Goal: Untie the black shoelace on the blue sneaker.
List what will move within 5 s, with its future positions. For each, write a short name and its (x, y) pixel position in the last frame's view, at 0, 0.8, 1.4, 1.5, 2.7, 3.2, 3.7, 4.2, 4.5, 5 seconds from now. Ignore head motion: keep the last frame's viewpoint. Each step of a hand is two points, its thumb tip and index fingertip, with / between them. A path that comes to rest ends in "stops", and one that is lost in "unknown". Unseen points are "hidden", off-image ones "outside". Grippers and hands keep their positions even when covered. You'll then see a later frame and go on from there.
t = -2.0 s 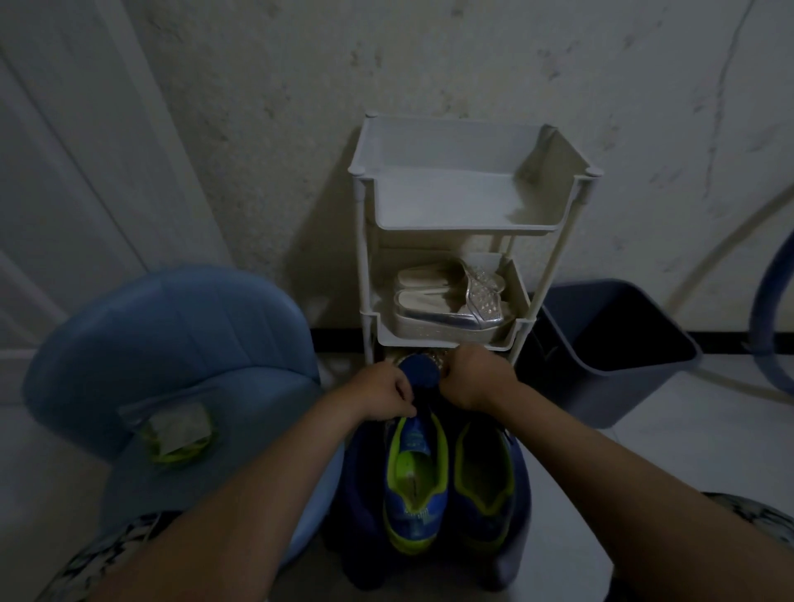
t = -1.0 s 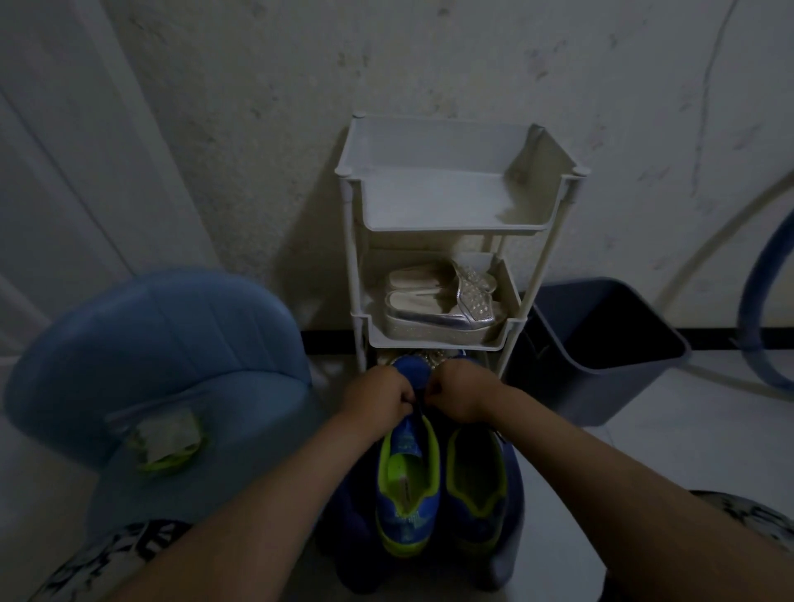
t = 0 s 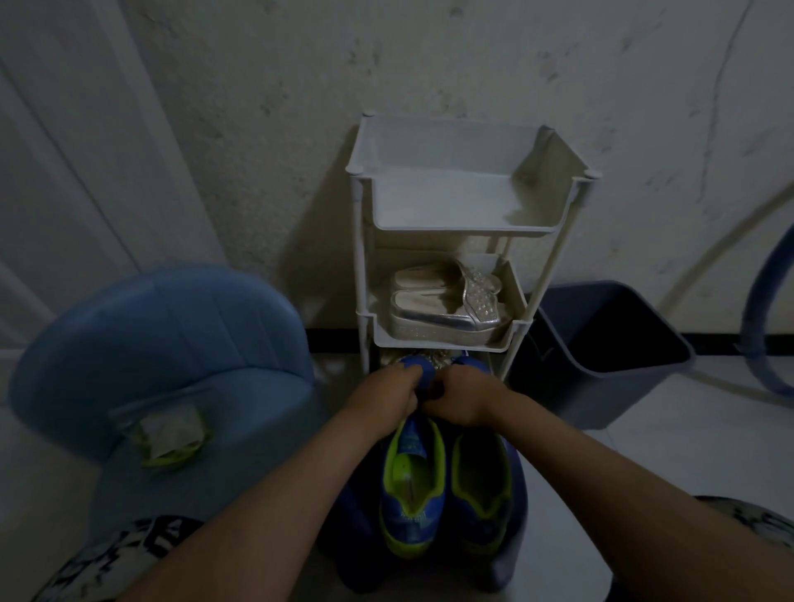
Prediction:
black shoelace: (421, 398) (406, 394) (403, 391) (399, 390) (398, 390) (412, 397) (404, 392) (412, 395) (402, 391) (412, 398)
left hand: (410, 395)/(414, 386) (388, 373)/(403, 373) (378, 360)/(385, 375) (365, 352)/(373, 362) (366, 358)/(367, 349) (410, 384)/(410, 387) (384, 363)/(396, 336) (406, 376)/(411, 379) (376, 367)/(377, 366) (403, 382)/(404, 390)

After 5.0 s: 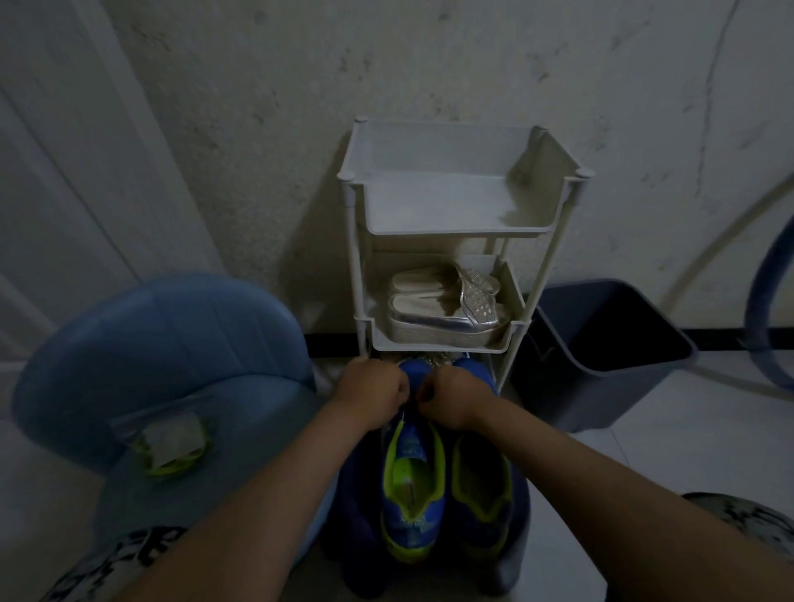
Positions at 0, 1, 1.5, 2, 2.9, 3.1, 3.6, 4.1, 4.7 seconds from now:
left hand: (401, 386)/(403, 394) (404, 416)/(405, 402) (402, 402)/(405, 404) (411, 401)/(408, 404) (405, 402)/(404, 409) (402, 403)/(405, 411) (413, 401)/(405, 405) (412, 405)/(403, 411) (404, 405)/(403, 409)
right hand: (421, 400)/(421, 404) (411, 394)/(413, 392) (423, 402)/(411, 386) (439, 370)/(439, 362) (428, 395)/(412, 367) (420, 401)/(420, 395) (445, 365)/(450, 359) (423, 384)/(421, 381) (417, 399)/(408, 389)

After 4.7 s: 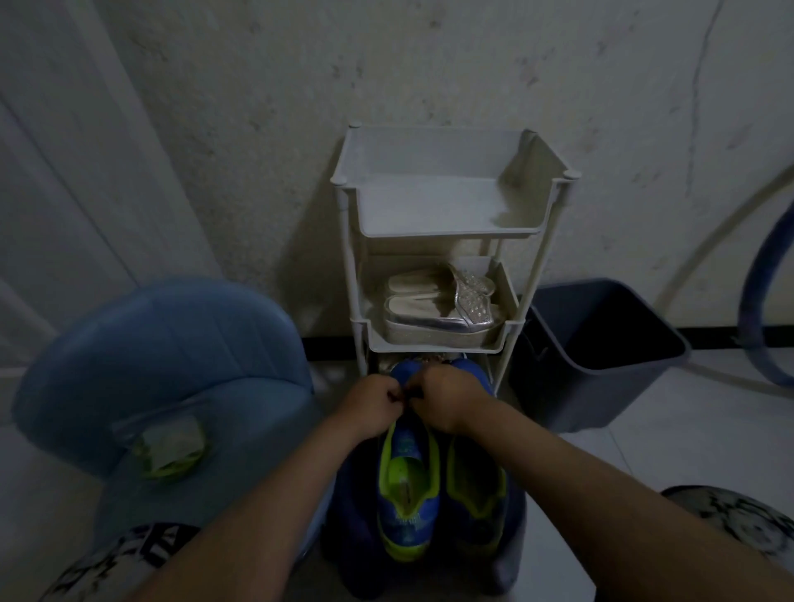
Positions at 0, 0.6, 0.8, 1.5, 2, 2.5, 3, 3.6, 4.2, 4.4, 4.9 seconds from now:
left hand: (400, 405)/(399, 409) (403, 407)/(405, 404) (398, 403)/(400, 407) (403, 403)/(404, 401) (400, 407)/(404, 405) (397, 401)/(406, 391) (403, 392)/(404, 398) (393, 389)/(403, 385) (388, 380)/(392, 385) (402, 386)/(396, 391) (396, 383)/(411, 371)
right hand: (412, 399)/(404, 390) (442, 373)/(443, 377) (422, 396)/(403, 368) (437, 371)/(433, 361) (420, 384)/(423, 385) (438, 373)/(431, 355) (432, 386)/(435, 379) (423, 389)/(428, 386) (409, 400)/(413, 395) (406, 395)/(415, 388) (414, 384)/(416, 387)

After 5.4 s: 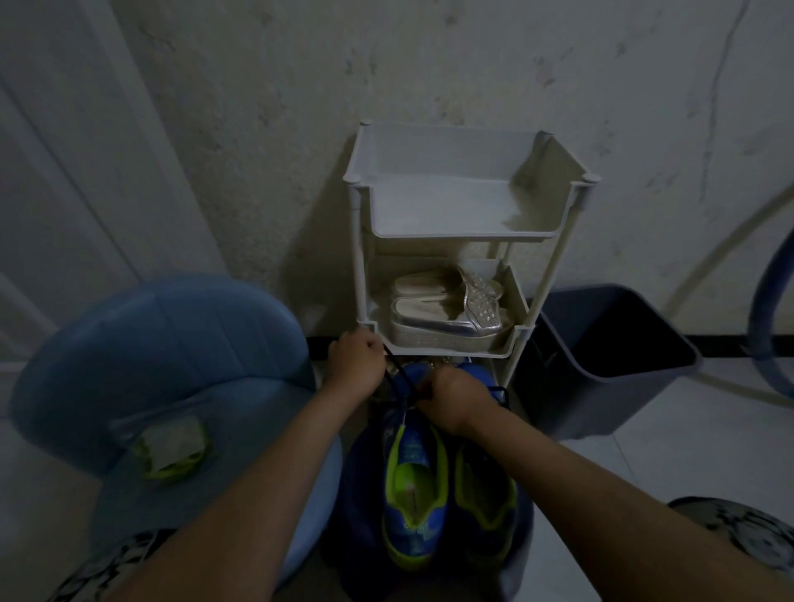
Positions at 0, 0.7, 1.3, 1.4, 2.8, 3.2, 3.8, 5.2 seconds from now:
black shoelace: (401, 384) (414, 395) (398, 382) (405, 395) (406, 387) (406, 396) (390, 375) (422, 390)
left hand: (372, 340)/(383, 357) (406, 382)/(408, 391) (371, 349)/(373, 332) (390, 367)/(404, 347) (382, 356)/(384, 369) (393, 366)/(398, 327) (362, 335)/(364, 346) (409, 397)/(409, 404)
right hand: (419, 399)/(422, 402) (417, 391)/(417, 396) (418, 400)/(423, 399) (419, 397)/(424, 396) (419, 397)/(422, 395) (419, 396)/(422, 394) (419, 396)/(421, 396) (432, 388)/(431, 370)

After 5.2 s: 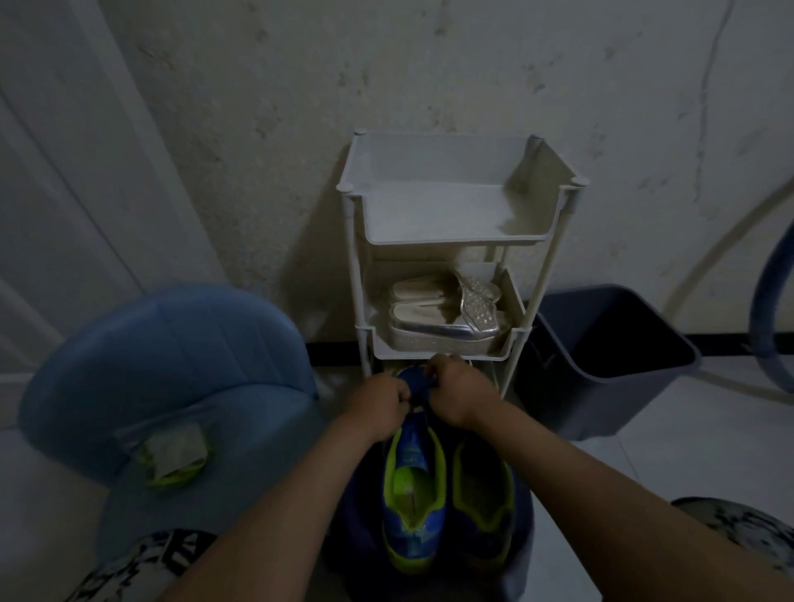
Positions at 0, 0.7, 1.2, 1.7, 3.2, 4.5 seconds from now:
black shoelace: (419, 393) (432, 383) (434, 361) (430, 344) (437, 360) (426, 390)
left hand: (406, 401)/(407, 408) (422, 393)/(419, 405) (429, 364)/(429, 370) (422, 346)/(419, 355) (431, 373)/(425, 385) (412, 399)/(410, 396)
right hand: (429, 391)/(429, 373) (453, 365)/(454, 374) (435, 358)/(440, 374) (454, 360)/(444, 346) (442, 356)/(447, 365) (438, 392)/(442, 390)

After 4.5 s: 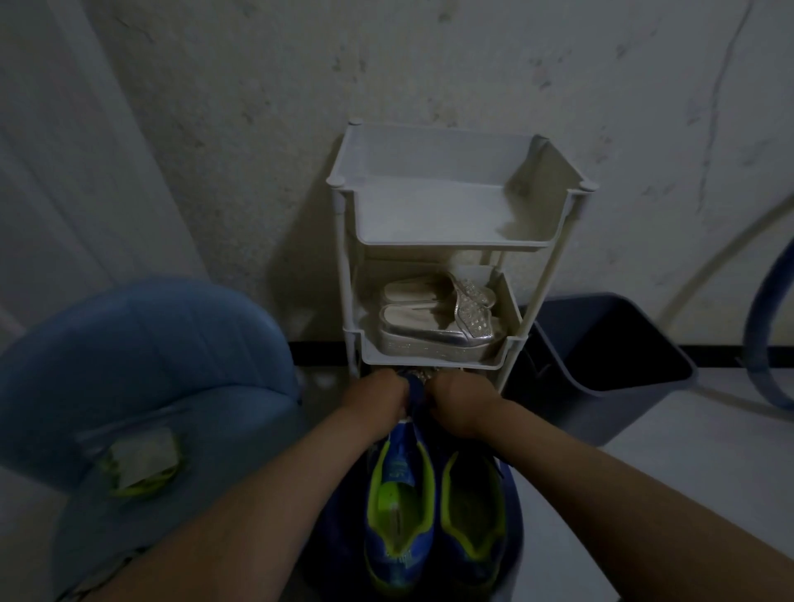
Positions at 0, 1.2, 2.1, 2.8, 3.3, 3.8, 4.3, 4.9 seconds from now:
black shoelace: (416, 400) (397, 394) (394, 382) (395, 372) (388, 364) (384, 361) (373, 361) (380, 369)
left hand: (401, 409)/(399, 405) (391, 397)/(390, 399) (392, 368)/(392, 376) (388, 361)/(386, 379) (371, 359)/(400, 322) (371, 331)/(382, 348) (341, 357)/(346, 342) (376, 359)/(371, 373)
right hand: (429, 403)/(432, 400) (396, 383)/(400, 387) (397, 397)/(406, 393) (395, 379)/(402, 385) (396, 376)/(399, 381) (402, 392)/(400, 385) (393, 361)/(398, 371) (390, 377)/(393, 385)

